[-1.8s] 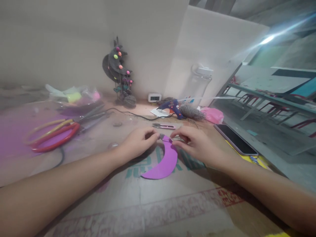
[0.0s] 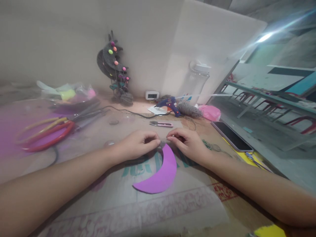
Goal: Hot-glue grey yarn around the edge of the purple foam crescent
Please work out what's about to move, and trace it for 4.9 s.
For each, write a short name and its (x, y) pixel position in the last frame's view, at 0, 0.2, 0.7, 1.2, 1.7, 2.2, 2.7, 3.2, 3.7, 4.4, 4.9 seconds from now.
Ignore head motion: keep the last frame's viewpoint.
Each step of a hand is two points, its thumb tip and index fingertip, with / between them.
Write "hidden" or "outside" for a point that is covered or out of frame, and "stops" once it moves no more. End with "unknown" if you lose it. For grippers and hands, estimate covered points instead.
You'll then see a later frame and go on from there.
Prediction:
purple foam crescent: (166, 176) (167, 177) (169, 178) (170, 159) (168, 160) (170, 161) (172, 160) (170, 164) (169, 171) (169, 175) (172, 178)
grey yarn strand: (163, 143) (163, 144) (165, 145) (163, 133) (162, 133) (162, 133) (162, 133) (162, 135) (163, 141) (164, 143) (166, 145)
left hand: (160, 142)/(157, 149) (161, 143)/(157, 150) (162, 144)/(157, 151) (159, 133)/(156, 141) (158, 133)/(161, 129) (159, 134)/(161, 134) (158, 134)/(160, 133) (159, 133)/(156, 141) (161, 138)/(158, 144) (162, 141)/(160, 146) (162, 143)/(161, 149)
right hand: (168, 138)/(168, 139) (168, 138)/(168, 140) (169, 137)/(168, 139) (177, 127)/(174, 124) (169, 137)/(173, 146) (170, 136)/(174, 145) (170, 136)/(175, 145) (173, 132)/(173, 139) (168, 140)/(165, 132) (168, 139)/(170, 144) (168, 140)/(169, 144)

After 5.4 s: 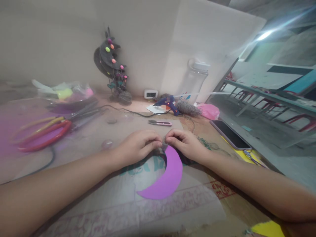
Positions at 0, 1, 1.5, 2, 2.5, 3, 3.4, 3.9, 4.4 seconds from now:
purple foam crescent: (171, 179) (170, 143) (171, 137) (168, 126) (164, 114) (166, 114) (166, 115) (169, 117) (159, 107)
grey yarn strand: (164, 145) (156, 125) (157, 130) (151, 125) (154, 130) (153, 128) (150, 131) (154, 134) (175, 133)
left hand: (161, 143)/(159, 149) (153, 124)/(154, 128) (155, 125)/(151, 136) (150, 121)/(148, 127) (143, 115)/(143, 124) (144, 116)/(143, 125) (144, 116)/(143, 125) (147, 117)/(148, 124) (144, 113)/(152, 117)
right hand: (166, 139)/(167, 144) (169, 135)/(170, 136) (178, 139)/(175, 141) (171, 136)/(172, 110) (185, 126)/(179, 125) (179, 127)/(178, 130) (176, 151)/(163, 131) (171, 151)/(161, 134) (198, 133)/(203, 135)

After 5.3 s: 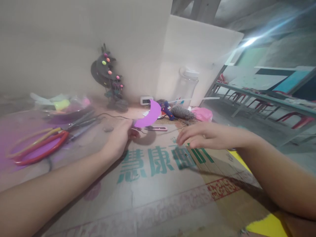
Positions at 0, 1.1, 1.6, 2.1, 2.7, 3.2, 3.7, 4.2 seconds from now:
purple foam crescent: (153, 115) (164, 127) (168, 134) (167, 131) (158, 126) (161, 128) (162, 130) (162, 130)
blue hot glue gun: (165, 108) (165, 108) (166, 106) (166, 104) (188, 118) (177, 141) stops
grey yarn strand: (160, 135) (142, 129) (147, 133) (147, 132) (143, 130) (147, 134) stops
left hand: (134, 120)/(137, 124) (142, 124)/(141, 130) (146, 129)/(144, 135) (146, 127)/(145, 135) (142, 125)/(140, 133) (145, 129)/(142, 136) (146, 131)/(143, 138) (146, 131)/(143, 138)
right hand: (188, 141)/(179, 141) (175, 127)/(181, 142) unknown

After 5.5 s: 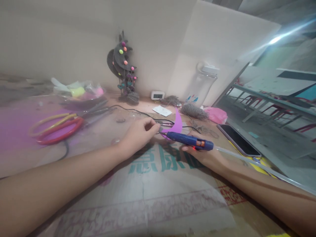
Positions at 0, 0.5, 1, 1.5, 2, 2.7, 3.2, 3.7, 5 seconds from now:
purple foam crescent: (177, 126) (176, 126) (176, 125) (175, 126) (173, 127) (178, 136) (178, 134) (176, 122) (176, 129)
blue hot glue gun: (190, 140) (191, 139) (191, 138) (191, 137) (191, 137) (208, 107) (175, 101) (170, 104) (174, 104)
left hand: (159, 126)/(155, 133) (159, 125)/(155, 132) (159, 125)/(154, 133) (159, 125)/(155, 132) (160, 125)/(155, 133) (161, 127)/(157, 134) (160, 126)/(156, 133) (157, 119)/(155, 127) (159, 124)/(156, 131)
right hand: (180, 147)/(185, 145) (180, 145)/(187, 145) (182, 143)/(188, 144) (182, 142)/(187, 143) (182, 142)/(185, 141) (203, 110)/(196, 120) (172, 106)/(174, 108) (184, 108)/(184, 103) (179, 118)/(178, 120)

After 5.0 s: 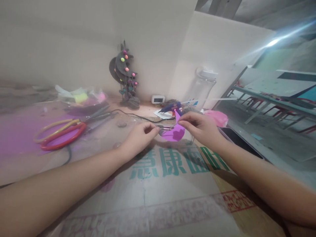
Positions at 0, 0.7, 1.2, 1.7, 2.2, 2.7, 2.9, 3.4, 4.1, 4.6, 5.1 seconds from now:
purple foam crescent: (177, 133) (184, 141) (185, 138) (186, 140) (188, 141) (188, 142) (188, 143) (190, 145) (189, 127) stops
grey yarn strand: (164, 131) (164, 134) (162, 135) (163, 135) (163, 136) (164, 137) (164, 138) (165, 139) (164, 130) (165, 134) (165, 134)
left hand: (160, 128)/(156, 135) (163, 131)/(157, 139) (163, 130)/(157, 137) (163, 131)/(158, 139) (164, 132)/(160, 139) (164, 132)/(159, 140) (164, 133)/(160, 141) (165, 134)/(161, 142) (162, 131)/(162, 120) (165, 137)/(166, 129) (165, 137)/(166, 130)
right hand: (179, 122)/(179, 124) (189, 113)/(189, 118) (179, 125)/(174, 120) (172, 138)/(166, 128) (172, 136)/(164, 129) (169, 136)/(169, 138) (168, 135)/(169, 138) (168, 136)/(169, 137) (175, 134)/(177, 145) stops

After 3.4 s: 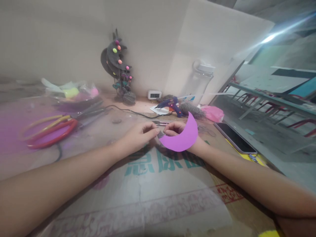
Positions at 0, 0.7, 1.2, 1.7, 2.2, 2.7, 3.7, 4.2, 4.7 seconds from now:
purple foam crescent: (186, 140) (185, 122) (184, 123) (184, 123) (186, 123) (185, 138) (186, 145) (189, 148) (189, 146)
grey yarn strand: (161, 135) (160, 125) (161, 129) (161, 129) (160, 125) (159, 133) (161, 139) stops
left hand: (161, 130)/(156, 138) (158, 126)/(158, 115) (161, 133)/(162, 124) (161, 132)/(162, 126) (156, 125)/(158, 118) (160, 127)/(155, 135) (161, 132)/(157, 141) stops
right hand: (164, 132)/(165, 133) (171, 129)/(173, 140) (170, 130)/(173, 142) (171, 130)/(174, 142) (171, 129)/(175, 142) (169, 137)/(167, 123) (166, 136)/(168, 138) stops

